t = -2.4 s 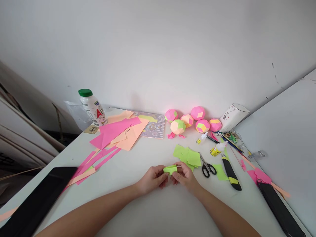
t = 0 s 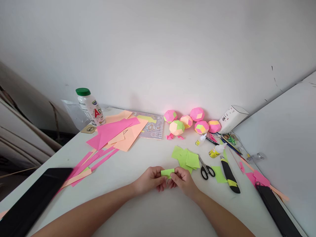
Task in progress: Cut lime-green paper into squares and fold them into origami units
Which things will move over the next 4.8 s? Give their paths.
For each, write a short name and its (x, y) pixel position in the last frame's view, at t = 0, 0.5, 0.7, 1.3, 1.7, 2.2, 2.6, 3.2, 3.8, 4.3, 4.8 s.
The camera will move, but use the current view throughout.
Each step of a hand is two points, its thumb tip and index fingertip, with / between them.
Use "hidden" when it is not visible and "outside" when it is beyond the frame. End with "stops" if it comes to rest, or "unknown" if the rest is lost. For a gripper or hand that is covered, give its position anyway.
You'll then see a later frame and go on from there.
left hand: (169, 177)/(167, 180) (169, 177)/(164, 182) (169, 177)/(165, 182) (168, 178)/(164, 181) (170, 179)/(165, 182) (169, 180)/(166, 184) (170, 179)/(167, 182) (167, 184)/(167, 185) (168, 183)/(167, 183) (167, 181)/(163, 182) (170, 182)/(167, 184)
right hand: (170, 174)/(172, 178) (171, 173)/(173, 179) (171, 173)/(174, 179) (173, 172)/(172, 181) (168, 182)/(171, 181) (168, 184)/(171, 183) (170, 182)/(170, 181) stops

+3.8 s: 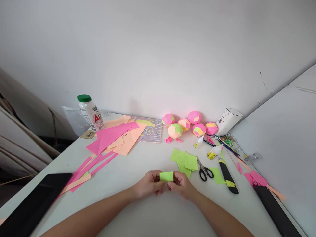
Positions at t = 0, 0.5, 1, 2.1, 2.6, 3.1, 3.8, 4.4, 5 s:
lime-green paper square: (166, 176) (170, 176) (168, 177) (169, 176) (169, 176) (169, 177) (167, 177) (168, 179) (167, 183)
left hand: (167, 185)/(166, 185) (166, 183)/(162, 184) (169, 184)/(166, 186) (166, 174)/(166, 178) (166, 175)/(166, 179) (167, 178)/(167, 177) (167, 178)/(167, 175) (167, 178)/(168, 171) (168, 179)/(165, 182)
right hand: (168, 184)/(168, 182) (171, 183)/(170, 181) (170, 184)/(169, 182) (169, 179)/(169, 179) (169, 179)/(169, 178) (169, 180)/(169, 177) (169, 181)/(168, 175) (170, 182)/(168, 176) (168, 181)/(167, 180)

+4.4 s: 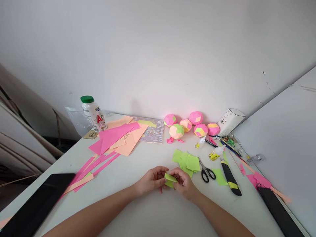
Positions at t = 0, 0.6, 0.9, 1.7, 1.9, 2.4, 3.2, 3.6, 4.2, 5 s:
lime-green paper square: (170, 180) (168, 184) (167, 185) (169, 188) (170, 188) (170, 193) (169, 190) (170, 192) (167, 186) (170, 183)
left hand: (169, 179)/(170, 172) (170, 180)/(167, 183) (168, 179)/(166, 178) (169, 184)/(169, 185) (170, 186)/(169, 182) (169, 187)/(168, 188) (172, 183)/(167, 184) (172, 185)/(168, 186) (169, 177)/(164, 179) (166, 180)/(164, 177)
right hand: (172, 183)/(170, 177) (170, 182)/(169, 181) (170, 184)/(170, 183) (172, 184)/(171, 184) (172, 184)/(173, 185) (172, 188)/(174, 188) (170, 186)/(172, 184) (172, 188)/(174, 187) (173, 184)/(178, 184) (173, 179)/(177, 183)

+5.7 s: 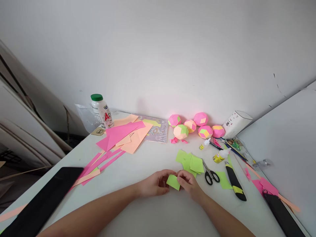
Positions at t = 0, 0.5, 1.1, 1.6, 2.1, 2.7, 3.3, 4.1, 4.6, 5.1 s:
lime-green paper square: (173, 182) (173, 182) (172, 182) (170, 177) (173, 180) (171, 176) (174, 175) stops
left hand: (171, 193)/(178, 176) (173, 189)/(177, 177) (171, 187)/(176, 176) (171, 172)/(165, 177) (173, 179)/(170, 187) (172, 172)/(171, 182) (174, 181)/(171, 186) (171, 196)/(170, 186) (180, 176)/(176, 182) (176, 174)/(175, 180)
right hand: (177, 177)/(179, 183) (177, 177)/(177, 182) (176, 178)/(176, 182) (175, 186)/(175, 173) (176, 178)/(175, 177) (173, 186)/(171, 180) (175, 181)/(176, 184) (177, 178)/(179, 180) (178, 177)/(179, 181) (177, 178)/(177, 178)

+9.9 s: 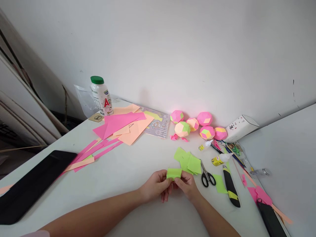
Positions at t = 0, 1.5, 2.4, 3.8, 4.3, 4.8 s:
left hand: (176, 178)/(173, 182) (172, 179)/(171, 176) (174, 174)/(169, 178) (172, 174)/(166, 174) (173, 173)/(170, 178) (172, 173)/(168, 177)
right hand: (175, 179)/(174, 182) (179, 173)/(176, 182) (175, 176)/(173, 178) (172, 184)/(174, 177) stops

